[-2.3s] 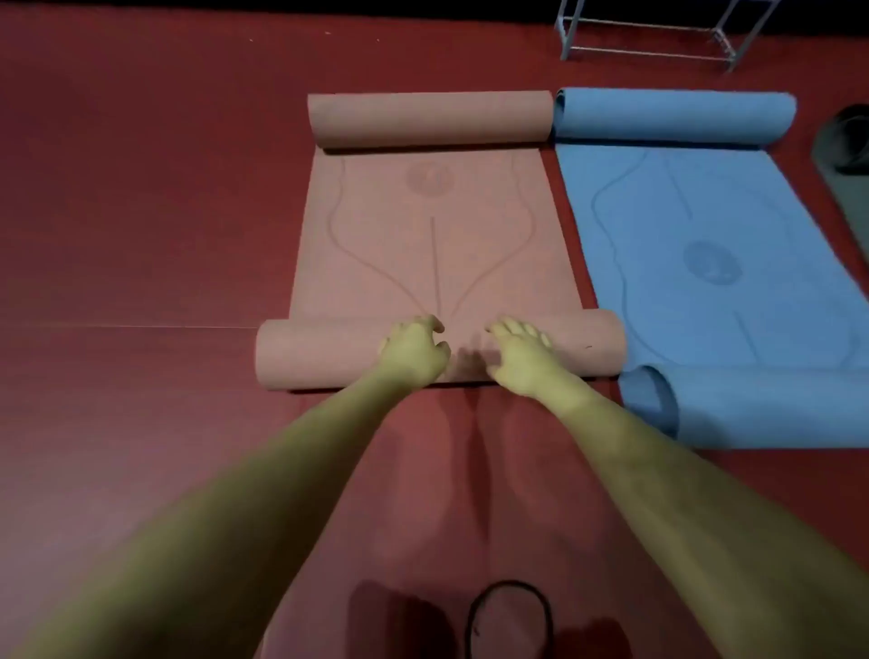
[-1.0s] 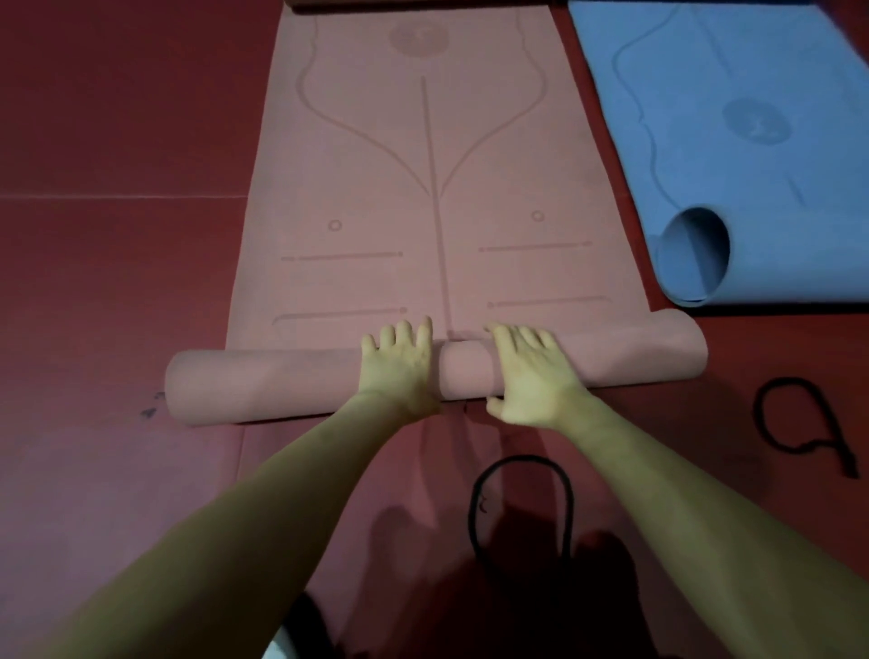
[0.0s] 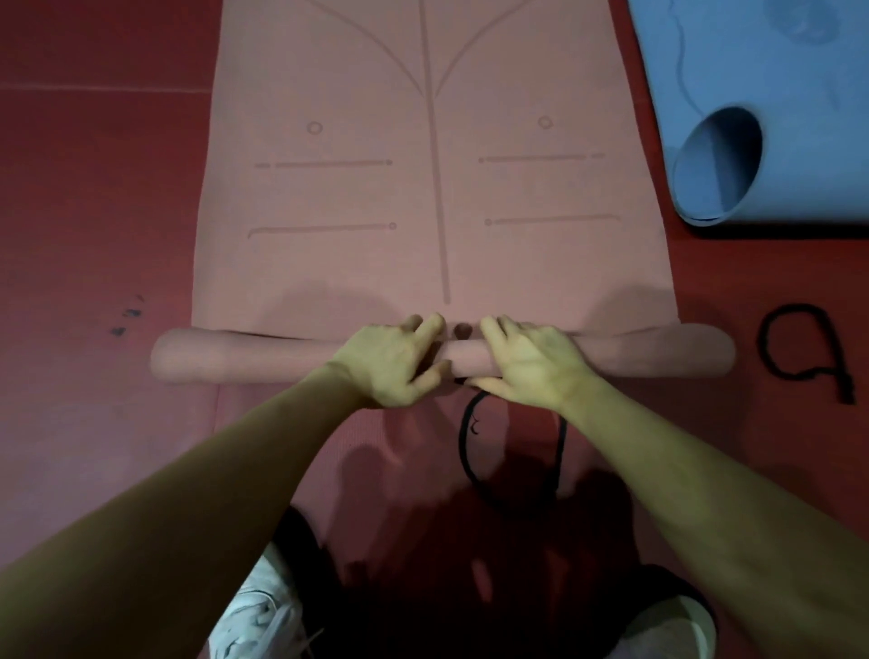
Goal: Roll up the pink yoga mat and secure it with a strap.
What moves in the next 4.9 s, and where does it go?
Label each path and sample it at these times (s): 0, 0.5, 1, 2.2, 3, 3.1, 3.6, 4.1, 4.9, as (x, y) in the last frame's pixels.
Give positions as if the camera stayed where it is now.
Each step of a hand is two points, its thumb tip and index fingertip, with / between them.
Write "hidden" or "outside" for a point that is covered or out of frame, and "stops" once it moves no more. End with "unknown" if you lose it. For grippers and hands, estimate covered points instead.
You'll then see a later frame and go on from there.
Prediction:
pink yoga mat: (437, 197) (438, 215) (438, 200) (434, 138) (431, 105) (432, 103) (429, 87) (426, 59) (420, 9)
left hand: (450, 366)/(437, 326) (439, 352)/(417, 353) (441, 339)/(421, 326) (437, 268)/(413, 264) (422, 239)/(406, 213) (412, 269)/(400, 202) (415, 229)/(405, 179) (416, 146)/(399, 167) (391, 171)/(399, 118)
right hand: (472, 389)/(490, 334) (461, 374)/(485, 349) (463, 349)/(485, 316) (464, 297)/(483, 260) (463, 277)/(470, 225) (460, 262)/(469, 215) (461, 238)/(463, 182) (459, 202)/(461, 154) (465, 159)/(449, 119)

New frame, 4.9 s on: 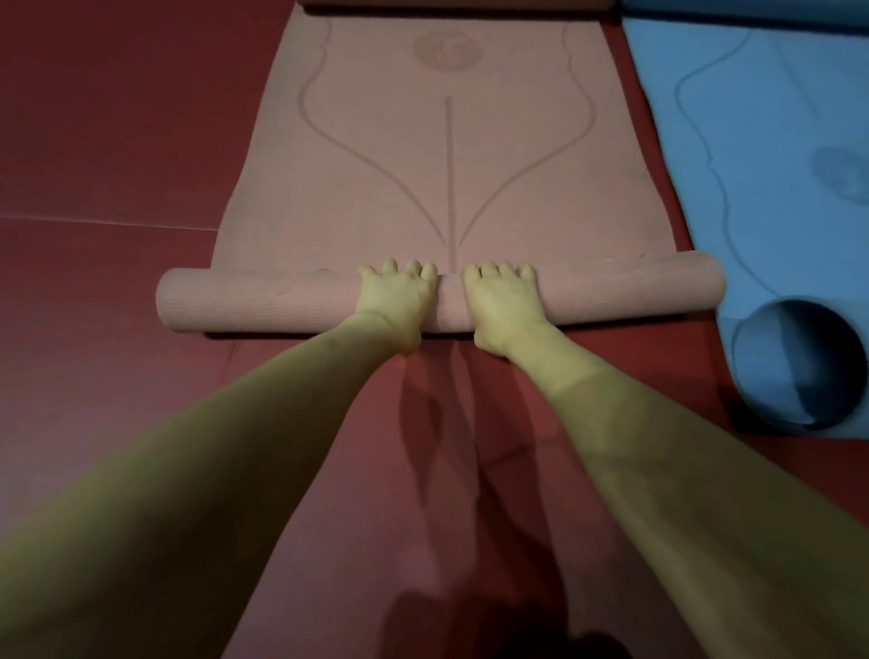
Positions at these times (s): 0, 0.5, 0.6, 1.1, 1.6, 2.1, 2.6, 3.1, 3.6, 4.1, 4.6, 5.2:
pink yoga mat: (448, 177) (426, 250) (425, 265) (426, 301) (432, 284) (432, 250) (427, 210) (430, 173) (430, 201) (423, 309) (422, 347) (424, 312)
left hand: (404, 333)/(417, 277) (373, 434)/(388, 374) (372, 463)/(385, 396) (415, 517)/(390, 459) (413, 450)/(390, 420) (425, 370)/(403, 348) (405, 316)/(409, 290) (400, 340)/(415, 253) (401, 366)/(410, 295) (387, 508)/(399, 417) (392, 566)/(396, 447) (392, 455)/(389, 410)
right hand: (489, 324)/(474, 279) (465, 433)/(454, 385) (463, 457)/(453, 412) (456, 525)/(454, 449) (451, 419)/(469, 396) (475, 410)/(476, 375) (486, 386)/(475, 323) (468, 337)/(462, 242) (465, 362)/(466, 296) (452, 497)/(457, 420) (443, 541)/(444, 445) (441, 423)/(458, 375)

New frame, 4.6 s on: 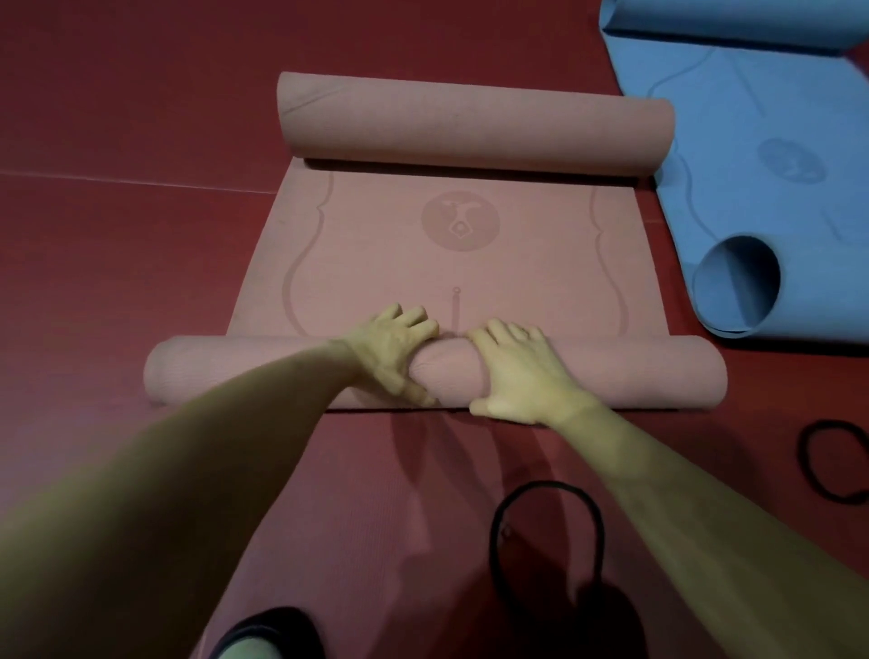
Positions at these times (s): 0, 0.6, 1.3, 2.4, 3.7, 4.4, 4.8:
pink yoga mat: (455, 255) (455, 233) (455, 200) (452, 215) (458, 271) (460, 290) (458, 316)
left hand: (436, 407)/(431, 342) (431, 341)/(427, 313) (436, 306)/(440, 230) (430, 308)/(445, 241) (434, 284)/(419, 260) (418, 366)/(428, 283) (407, 412)/(410, 332)
right hand: (470, 401)/(469, 337) (469, 313)/(478, 288) (487, 303)/(491, 249) (488, 309)/(483, 240) (476, 366)/(490, 276) (507, 392)/(507, 308) (465, 368)/(488, 320)

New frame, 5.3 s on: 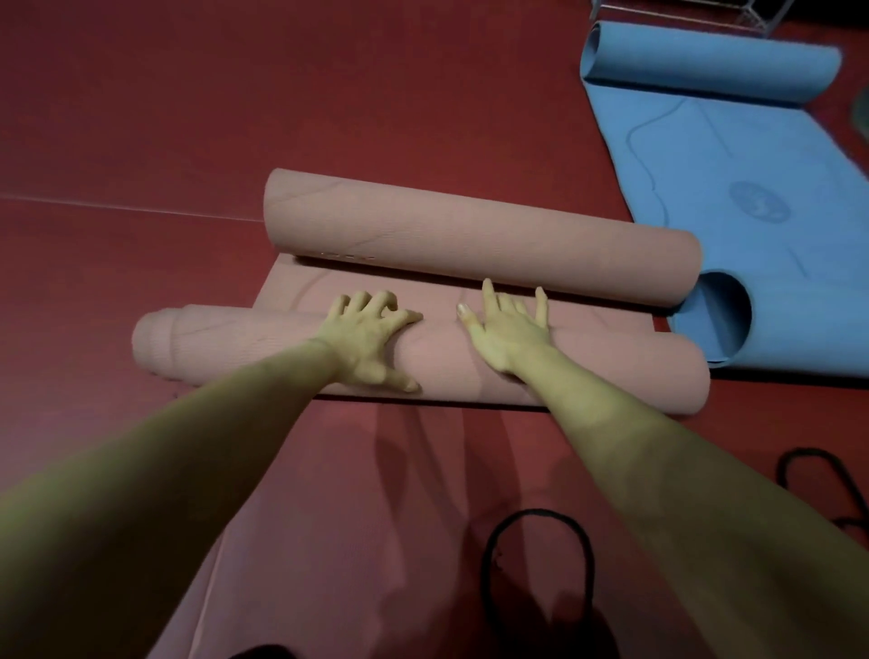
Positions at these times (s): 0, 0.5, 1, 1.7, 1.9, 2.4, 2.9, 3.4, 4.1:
pink yoga mat: (448, 304) (447, 294) (446, 325) (444, 347) (445, 313) (446, 292) (447, 295) (448, 344) (447, 330)
left hand: (419, 387)/(421, 312) (424, 327)/(413, 283) (402, 406)/(412, 320) (406, 458)/(400, 371) (416, 405)/(409, 333) (410, 286)/(412, 274) (411, 374)/(414, 284) (396, 424)/(411, 338) (412, 401)/(417, 315)
right hand: (461, 308)/(489, 281) (463, 381)/(465, 285) (475, 409)/(472, 327) (459, 329)/(478, 298) (461, 306)/(481, 275) (461, 380)/(472, 278) (477, 370)/(474, 284) (471, 427)/(471, 340) (464, 304)/(488, 290)

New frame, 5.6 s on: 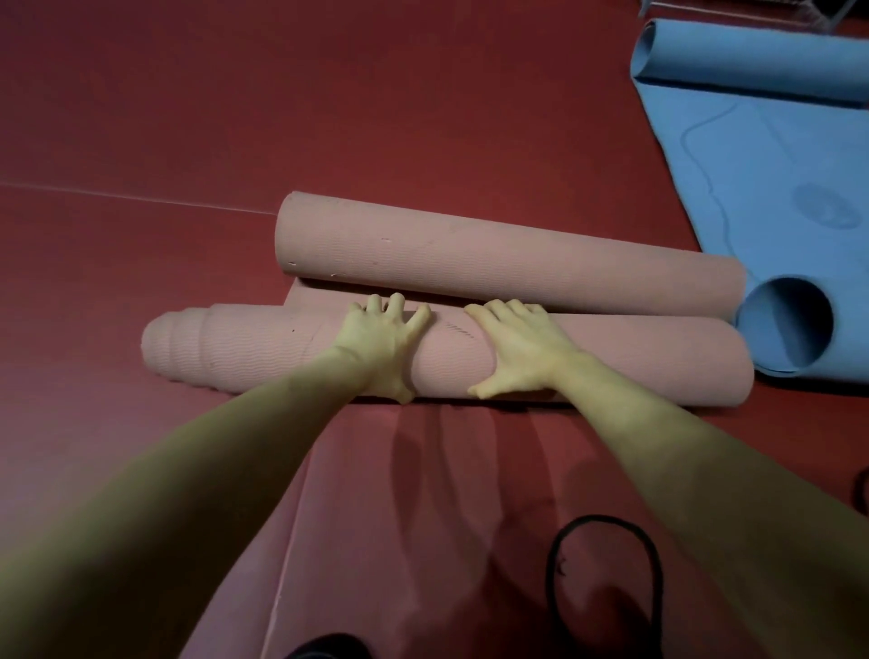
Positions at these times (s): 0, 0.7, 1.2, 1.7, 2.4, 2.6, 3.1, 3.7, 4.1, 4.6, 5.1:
pink yoga mat: (462, 315) (469, 311) (478, 284) (481, 267) (491, 331) (492, 355) (488, 346) (484, 301) (482, 284) (480, 269) (484, 271)
left hand: (416, 392)/(425, 302) (478, 405)/(472, 308) (493, 312)/(476, 273) (491, 293)/(472, 247) (458, 407)/(477, 316) (460, 436)/(478, 344) (470, 427)/(477, 331) (481, 310)/(472, 279) (463, 255)/(459, 259) (469, 228)/(462, 221) (483, 327)/(492, 242)
right hand: (470, 392)/(467, 304) (545, 302)/(554, 312) (520, 257)/(549, 232) (517, 337)/(520, 247) (531, 409)/(531, 323) (534, 433)/(537, 350) (540, 303)/(553, 299) (549, 266)/(562, 235) (547, 256)/(558, 234) (520, 323)/(533, 236) (530, 328)/(531, 243)

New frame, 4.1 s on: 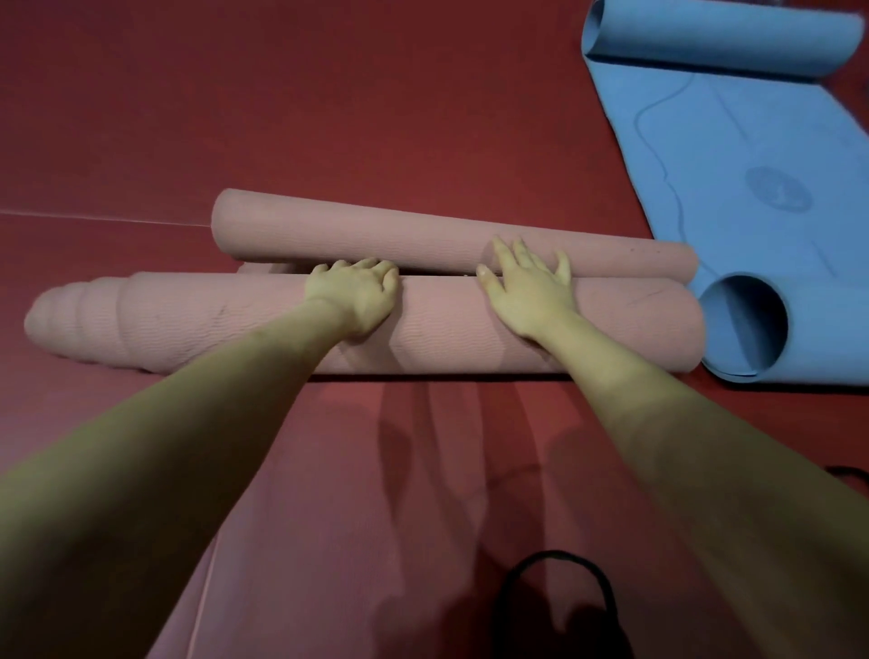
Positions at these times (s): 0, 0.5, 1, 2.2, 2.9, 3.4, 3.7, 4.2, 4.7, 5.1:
pink yoga mat: (414, 299) (412, 282) (415, 285) (402, 364) (401, 309) (403, 276) (399, 260) (400, 261) (390, 354) (387, 393)
left hand: (389, 269)/(389, 270) (396, 236)/(391, 227) (416, 349)/(423, 251) (425, 426)/(408, 330) (409, 245)/(398, 226) (428, 325)/(415, 221) (426, 317)/(435, 200) (422, 305)/(427, 209) (430, 403)/(427, 294) (440, 442)/(443, 333)
right hand: (483, 266)/(497, 238) (457, 343)/(468, 242) (469, 347)/(467, 250) (484, 298)/(491, 273) (476, 327)/(492, 292) (471, 303)/(491, 255) (489, 311)/(484, 216) (503, 306)/(490, 228) (504, 386)/(484, 298) (507, 453)/(504, 355)

